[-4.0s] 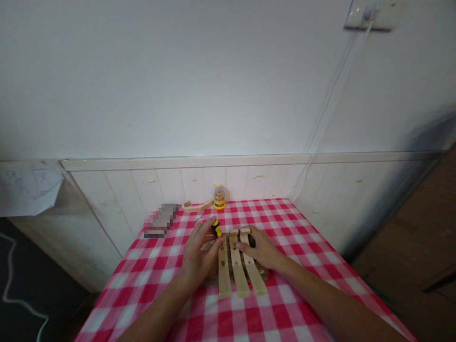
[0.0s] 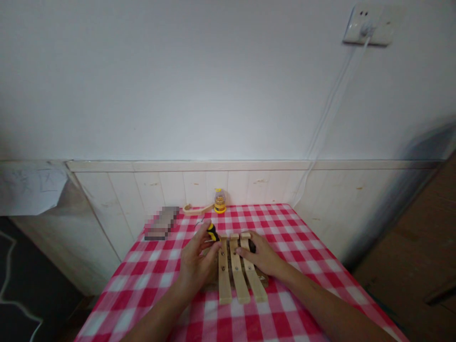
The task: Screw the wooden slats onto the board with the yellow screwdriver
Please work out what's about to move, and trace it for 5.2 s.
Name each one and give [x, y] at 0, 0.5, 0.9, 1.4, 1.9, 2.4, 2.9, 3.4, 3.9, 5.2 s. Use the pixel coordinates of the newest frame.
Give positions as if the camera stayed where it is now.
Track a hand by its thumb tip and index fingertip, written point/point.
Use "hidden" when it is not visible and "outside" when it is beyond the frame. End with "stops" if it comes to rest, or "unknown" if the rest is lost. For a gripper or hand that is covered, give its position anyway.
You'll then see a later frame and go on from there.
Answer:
yellow and black stubby screwdriver: [213, 233] [218, 236] [221, 237] [222, 237] [218, 237] [223, 243] stops
left hand: [216, 241]/[207, 220] [222, 243]/[216, 225] [223, 243]/[220, 226] [220, 245]/[222, 224] [220, 246]/[214, 221] [223, 253]/[219, 228] [224, 256]/[220, 235] [222, 256]/[224, 232] [223, 252]/[221, 232] [221, 250]/[217, 229]

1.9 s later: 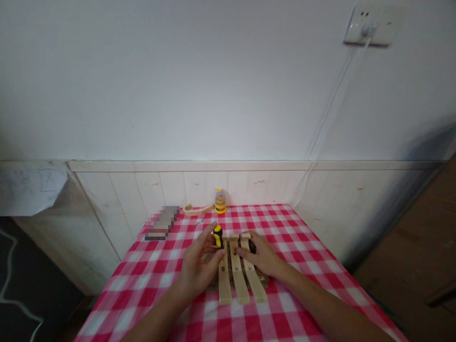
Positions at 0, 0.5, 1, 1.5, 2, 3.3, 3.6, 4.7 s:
yellow and black stubby screwdriver: [218, 237] [223, 243] [222, 246] stops
left hand: [220, 247]/[214, 221] [223, 254]/[219, 228] [223, 256]/[220, 235] [222, 256]/[224, 232] [223, 252]/[221, 232] [221, 250]/[217, 230] [222, 250]/[222, 234] [222, 253]/[224, 236]

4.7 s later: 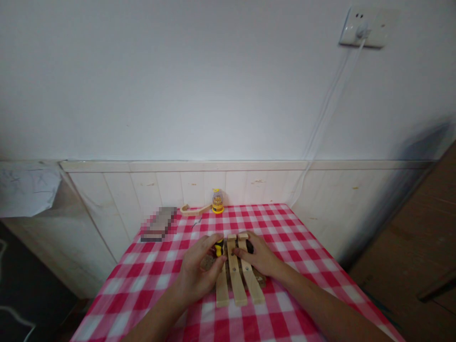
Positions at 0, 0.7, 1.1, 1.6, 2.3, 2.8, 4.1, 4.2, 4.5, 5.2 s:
yellow and black stubby screwdriver: [219, 248] [221, 250] [222, 247] [211, 235] [218, 236] [218, 236] [220, 245] stops
left hand: [219, 253]/[221, 236] [221, 255]/[224, 237] [219, 255]/[223, 233] [214, 242]/[203, 221] [220, 244]/[217, 226] [220, 243]/[216, 223] [221, 252]/[217, 231] [221, 252]/[218, 233] stops

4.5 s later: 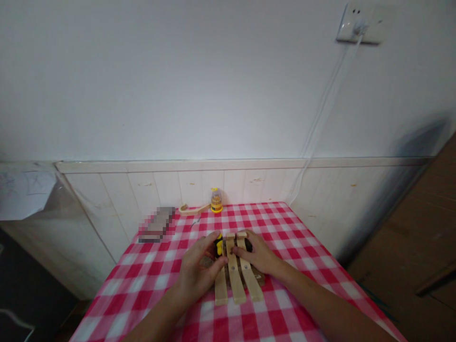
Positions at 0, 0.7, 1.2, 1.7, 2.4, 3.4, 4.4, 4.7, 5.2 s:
yellow and black stubby screwdriver: [219, 246] [219, 246] [219, 247] [218, 245] [218, 244] [220, 247] [215, 235] stops
left hand: [220, 252]/[218, 233] [218, 253]/[218, 233] [218, 252]/[218, 234] [216, 254]/[217, 231] [218, 251]/[215, 231] [219, 252]/[217, 232] [217, 243]/[211, 223] stops

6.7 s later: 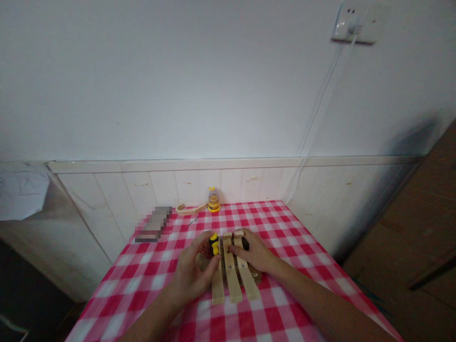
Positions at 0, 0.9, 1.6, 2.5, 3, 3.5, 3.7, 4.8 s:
yellow and black stubby screwdriver: [214, 245] [210, 234] [213, 232] [213, 241] [216, 242] [217, 245] [216, 244] [211, 234]
left hand: [214, 253]/[212, 233] [213, 242]/[204, 223] [214, 240]/[209, 220] [213, 250]/[206, 224] [216, 251]/[210, 226] [216, 255]/[215, 226] [214, 255]/[213, 226] [215, 243]/[208, 225]

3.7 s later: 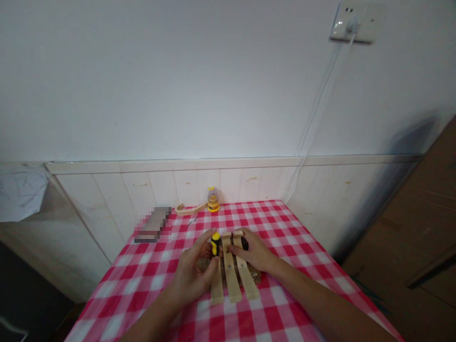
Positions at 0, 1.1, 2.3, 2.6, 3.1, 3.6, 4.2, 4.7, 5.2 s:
yellow and black stubby screwdriver: [215, 244] [210, 234] [210, 234] [209, 236] [210, 234] [211, 241] [216, 245] stops
left hand: [214, 254]/[212, 226] [214, 243]/[207, 225] [214, 244]/[210, 236] [214, 244]/[210, 237] [213, 243]/[213, 235] [214, 251]/[210, 240] [220, 255]/[212, 251] [218, 253]/[215, 250] [214, 254]/[213, 231]

